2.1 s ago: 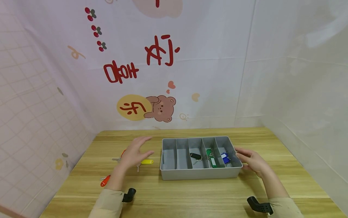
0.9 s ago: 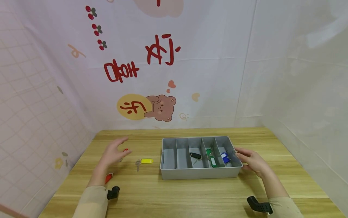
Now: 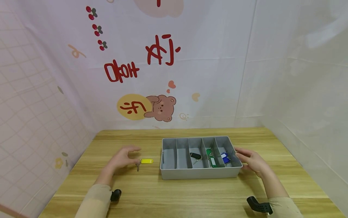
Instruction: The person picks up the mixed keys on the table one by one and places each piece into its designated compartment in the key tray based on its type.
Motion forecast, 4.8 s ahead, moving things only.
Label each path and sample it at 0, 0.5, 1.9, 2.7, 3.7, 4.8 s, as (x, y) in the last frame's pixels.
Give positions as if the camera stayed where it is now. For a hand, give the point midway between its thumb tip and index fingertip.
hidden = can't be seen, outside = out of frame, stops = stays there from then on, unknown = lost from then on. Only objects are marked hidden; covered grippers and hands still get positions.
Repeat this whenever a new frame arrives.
key with yellow tag: (144, 162) (144, 162) (144, 162) (145, 159) (147, 150) (169, 145)
left hand: (140, 156) (141, 159) (140, 162) (140, 155) (146, 144) (167, 140)

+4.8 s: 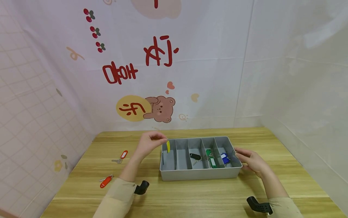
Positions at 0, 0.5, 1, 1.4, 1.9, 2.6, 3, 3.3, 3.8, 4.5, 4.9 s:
key with yellow tag: (168, 147) (180, 148) (186, 152) (186, 152) (184, 151) (182, 156) stops
left hand: (167, 141) (179, 142) (186, 145) (187, 145) (184, 145) (177, 140) (173, 142) (168, 144) (154, 145) (135, 145) (128, 146)

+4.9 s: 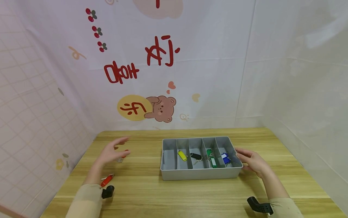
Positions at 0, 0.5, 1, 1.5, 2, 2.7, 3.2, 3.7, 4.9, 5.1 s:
key with red tag and white label: (124, 155) (124, 155) (124, 155) (124, 155) (124, 154) (128, 157) (129, 156) (132, 155) (141, 150) (144, 149)
left hand: (129, 146) (123, 149) (121, 156) (121, 158) (121, 161) (122, 161) (125, 159) (128, 155) (140, 147) (142, 145)

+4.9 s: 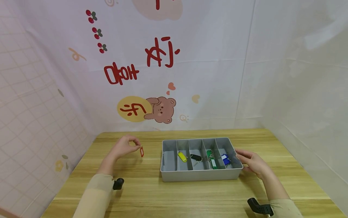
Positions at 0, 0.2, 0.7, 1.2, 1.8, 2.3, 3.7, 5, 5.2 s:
key with red tag and white label: (141, 151) (144, 150) (149, 147) (156, 145) (165, 146) (169, 150) (172, 161) stops
left hand: (140, 148) (142, 146) (147, 143) (154, 140) (164, 140) (168, 145) (167, 146) (143, 158) (137, 158)

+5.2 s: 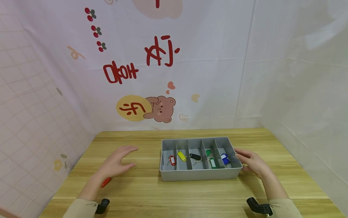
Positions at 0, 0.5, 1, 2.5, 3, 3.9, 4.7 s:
key with red tag: (106, 182) (106, 182) (106, 182) (106, 181) (109, 181) (115, 177) (126, 172)
left hand: (136, 158) (122, 159) (117, 166) (113, 177) (114, 176) (116, 172) (125, 167)

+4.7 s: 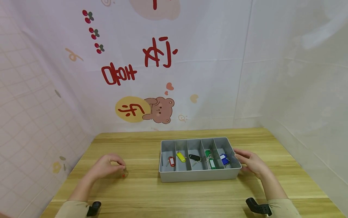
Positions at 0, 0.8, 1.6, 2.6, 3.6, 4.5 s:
key with red tag: (125, 173) (140, 165) (156, 154) (168, 154) (166, 158) (168, 168)
left hand: (124, 168) (139, 162) (156, 149) (168, 148) (168, 153) (166, 147)

